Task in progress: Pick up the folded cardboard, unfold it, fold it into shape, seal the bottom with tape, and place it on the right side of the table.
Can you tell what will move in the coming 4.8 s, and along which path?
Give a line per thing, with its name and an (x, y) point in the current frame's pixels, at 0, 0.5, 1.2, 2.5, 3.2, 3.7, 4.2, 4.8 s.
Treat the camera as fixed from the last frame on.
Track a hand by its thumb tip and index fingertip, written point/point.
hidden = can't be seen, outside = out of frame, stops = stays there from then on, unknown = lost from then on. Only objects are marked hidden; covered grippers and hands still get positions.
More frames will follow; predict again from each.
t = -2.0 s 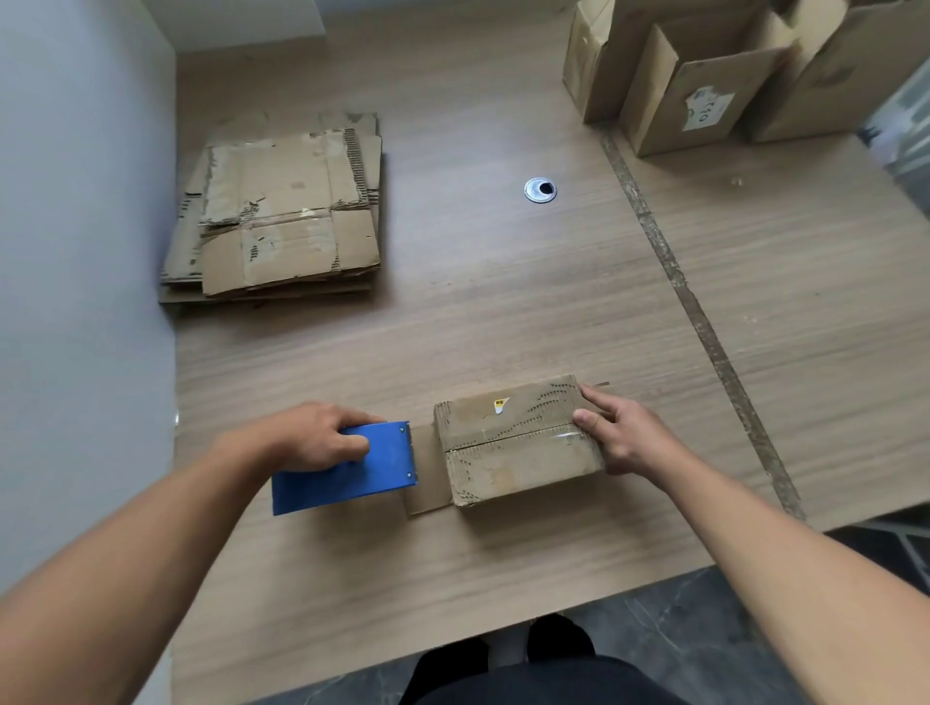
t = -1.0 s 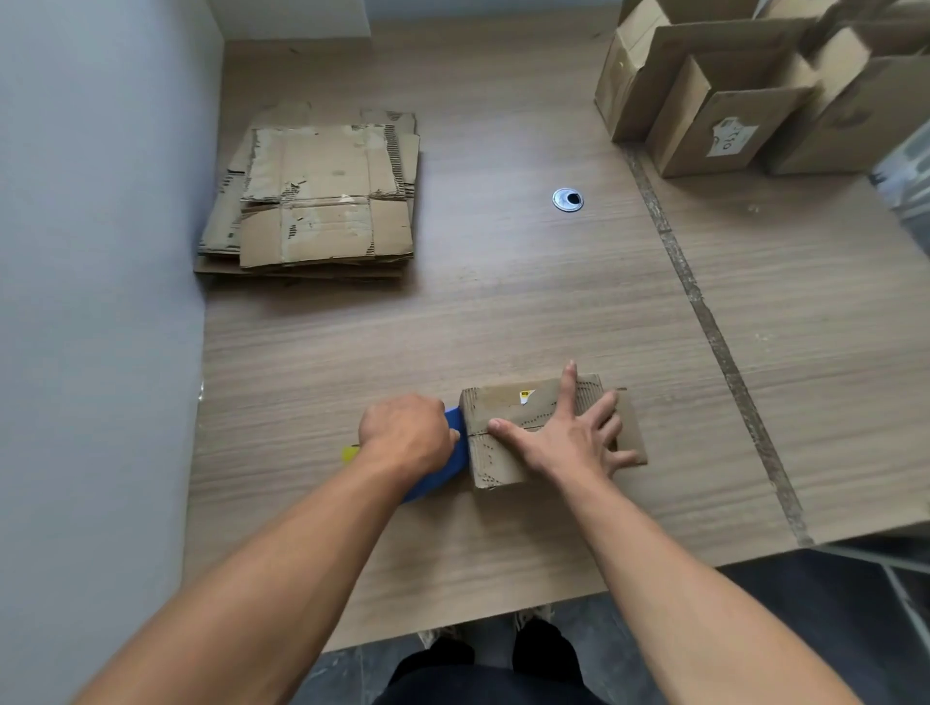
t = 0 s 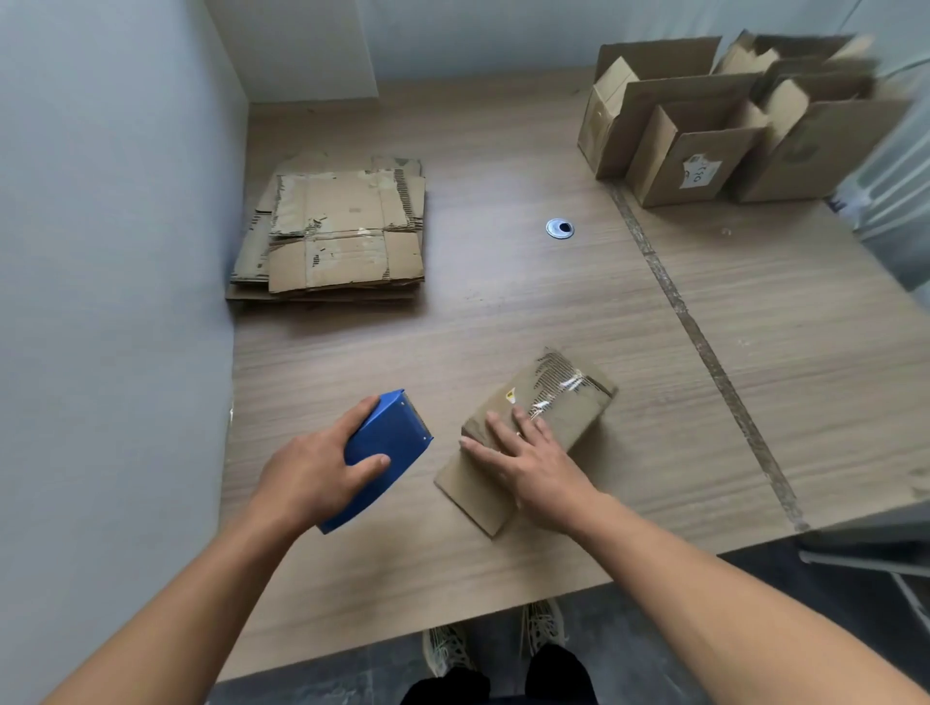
blue tape dispenser: (375, 458) (392, 468) (446, 441) (427, 488) (434, 495) stops
left hand: (379, 449)/(369, 388) (394, 469)/(386, 396) (450, 478)/(470, 415) (449, 480)/(468, 455) (467, 485)/(470, 454) (466, 485)/(465, 452) (462, 483)/(467, 449) (464, 482)/(473, 448)
right hand: (514, 469)/(464, 427) (517, 504)/(504, 447) (510, 429)/(509, 360) (616, 461)/(634, 467) (571, 466)/(577, 488) (572, 471)/(565, 471) (573, 480)/(583, 475) (563, 473)/(578, 476)

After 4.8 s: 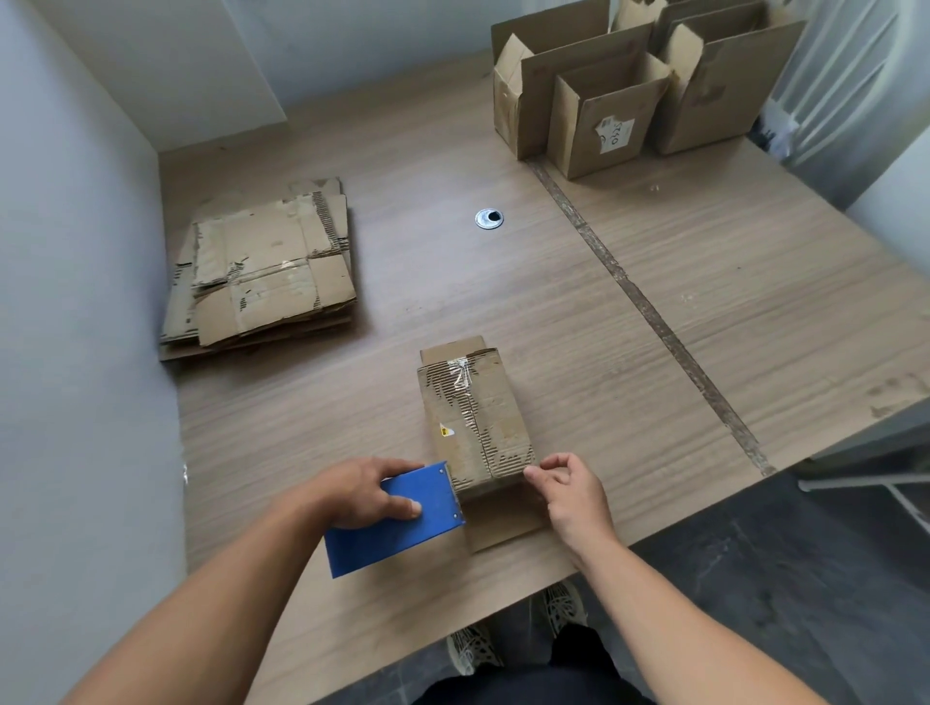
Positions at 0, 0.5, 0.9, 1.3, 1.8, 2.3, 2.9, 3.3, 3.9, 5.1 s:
small cardboard box: (477, 427) (477, 427) (477, 427) (477, 427) (477, 427) (477, 427) (477, 427) (482, 421) (477, 420) (527, 427)
blue tape dispenser: (394, 519) (393, 519) (377, 529) (362, 535) (395, 522) (378, 549) (325, 507) stops
left hand: (419, 501)/(427, 463) (421, 504)/(429, 462) (400, 520)/(409, 472) (390, 520)/(401, 496) (430, 503)/(420, 484) (407, 521)/(402, 481) (378, 528)/(358, 473) (449, 489)/(453, 495) (453, 489)/(442, 458) (471, 405)/(436, 353)
right hand: (522, 468)/(537, 468) (523, 490)/(482, 456) (480, 488)/(458, 454) (478, 488)/(448, 443) (477, 488)/(445, 447) (455, 496)/(447, 447) (454, 497)/(445, 450) (504, 447)/(524, 406) (500, 452)/(513, 408) (573, 397)/(524, 375)

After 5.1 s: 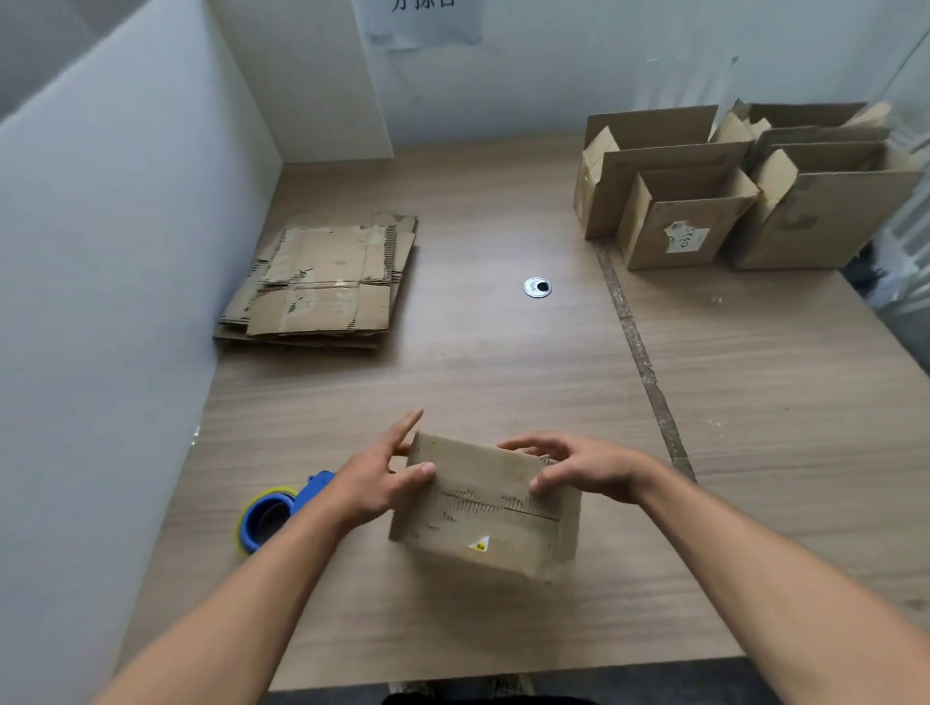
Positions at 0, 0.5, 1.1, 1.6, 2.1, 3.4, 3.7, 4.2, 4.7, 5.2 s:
small cardboard box: (484, 506) (434, 458) (421, 489) stops
blue tape dispenser: (286, 513) (286, 513) (286, 513) (294, 511) (308, 497) (368, 524) (406, 524) (305, 584) (304, 567) (311, 560)
left hand: (436, 466)/(423, 406) (390, 465)/(380, 470) (391, 522)/(376, 483) (328, 529)/(308, 463) (325, 512)/(311, 446) (363, 561)/(387, 476) (403, 539)/(428, 462) (331, 576)/(368, 525) (349, 553)/(370, 531) (354, 548)/(368, 535)
right hand: (534, 493)/(497, 453) (467, 429)/(479, 379) (417, 522)/(404, 482) (412, 544)/(404, 485) (410, 515)/(409, 471) (426, 482)/(429, 493) (478, 480)/(479, 492) (510, 522)/(517, 542) (500, 522)/(512, 554) (499, 536)/(506, 567)

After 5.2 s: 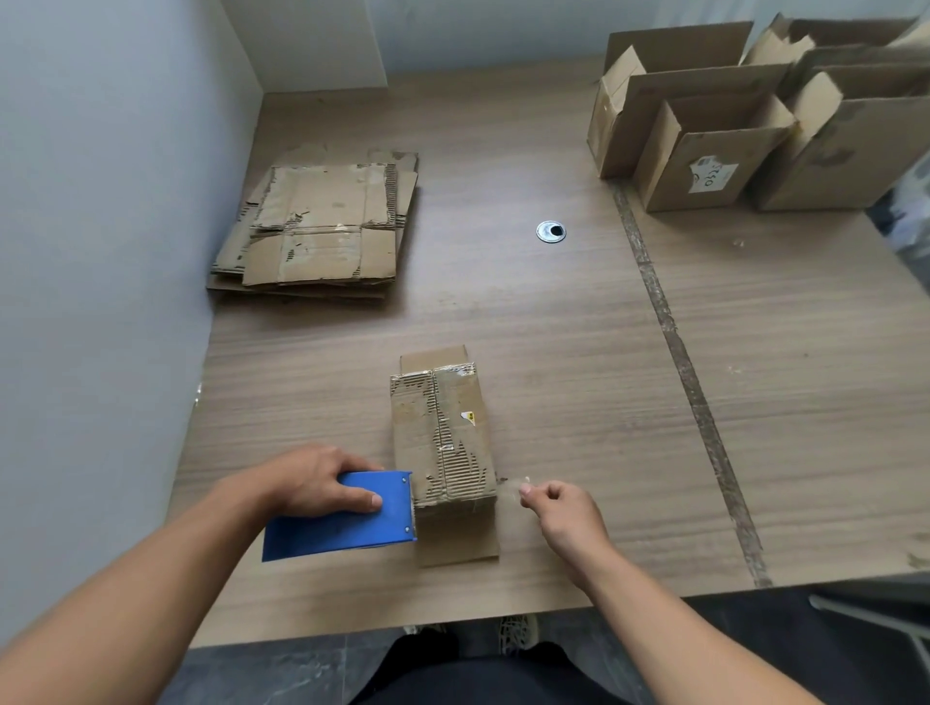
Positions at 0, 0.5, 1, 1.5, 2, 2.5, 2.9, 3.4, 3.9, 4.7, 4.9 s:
blue tape dispenser: (340, 515) (344, 514) (335, 517) (344, 517) (348, 517) (346, 516) (292, 531) (344, 521) (293, 488) (303, 495) (303, 495)
left hand: (381, 501)/(394, 488) (383, 497)/(394, 482) (378, 500)/(389, 479) (386, 501)/(398, 477) (390, 498)/(402, 474) (390, 500)/(397, 475) (332, 515)/(353, 498) (379, 500)/(375, 493) (330, 474)/(316, 432) (400, 511)/(402, 485) (413, 509)/(404, 477)
right hand: (522, 485)/(530, 514) (490, 500)/(518, 527) (488, 498)/(498, 496) (484, 491)/(483, 507) (489, 491)/(497, 514) (472, 511)/(443, 461) (462, 495)/(442, 457) (468, 497)/(448, 457) (427, 507)/(439, 469) (415, 504)/(429, 465) (413, 506)/(426, 463)

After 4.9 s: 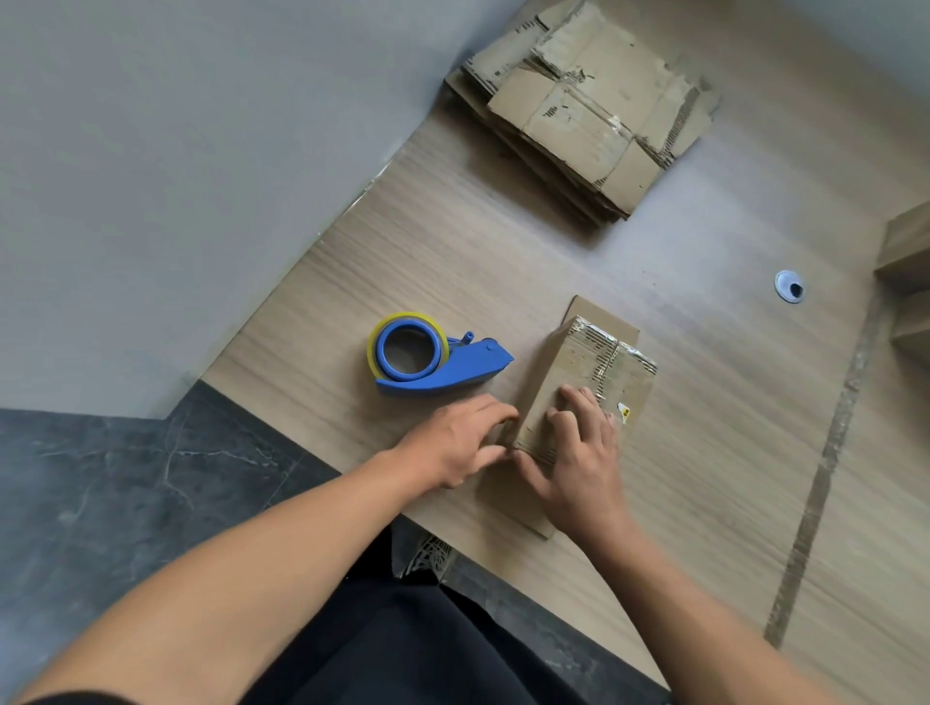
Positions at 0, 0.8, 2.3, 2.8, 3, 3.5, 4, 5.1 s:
small cardboard box: (581, 404) (595, 408) (727, 422) (731, 447) (721, 471) (676, 470) (725, 478) outside
left hand: (506, 448)/(512, 412) (505, 432)/(521, 392) (657, 376)/(649, 302) (679, 408)/(704, 309) (658, 424)/(709, 331) (628, 450)/(664, 380) (631, 439)/(675, 438) (818, 485)/(915, 348)
right hand: (517, 449)/(549, 420) (607, 418)/(657, 380) (869, 502)/(868, 446) (805, 506)/(890, 474) outside/(861, 471) (742, 512)/(765, 468) (843, 484)/(808, 486) (925, 650)/outside

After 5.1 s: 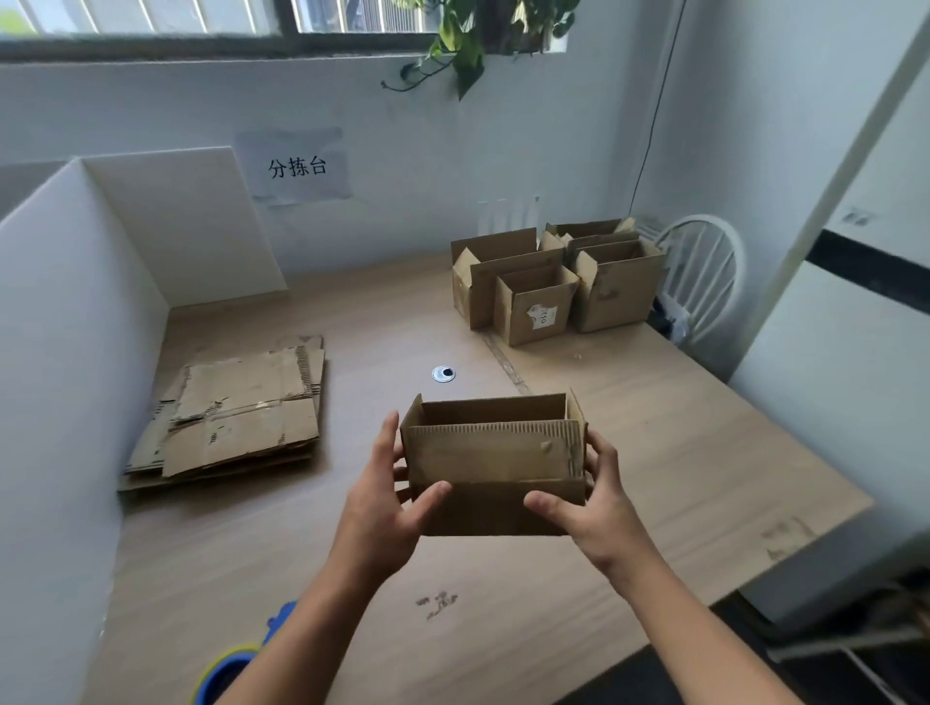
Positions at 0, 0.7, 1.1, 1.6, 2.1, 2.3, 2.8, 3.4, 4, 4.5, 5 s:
small cardboard box: (494, 464) (642, 389) (700, 321) (650, 321) (639, 321) stops
flattened cardboard box with shipping label: (243, 410) (243, 410) (243, 410) (243, 410) (243, 410) (243, 410) (243, 410) (243, 410) (283, 421) (310, 408) (388, 387)
left hand: (443, 486)/(397, 410) (583, 392)/(566, 345) (636, 331)/(622, 313) (610, 333)/(597, 323) (603, 342)/(587, 336) (593, 355)/(581, 345) (506, 470)/(487, 447) (278, 512)/(265, 498) (191, 474)/(187, 469) (173, 443)/(173, 429) (270, 401)/(228, 382)
right hand: (524, 502)/(575, 428) (661, 406)/(698, 377) (722, 325)/(739, 317) (669, 332)/(685, 315) (669, 332)/(684, 317) (689, 338)/(699, 331) (567, 402)/(557, 394) (368, 437)/(373, 426) (245, 452)/(247, 429) (271, 420)/(251, 403) (435, 351)/(422, 335)

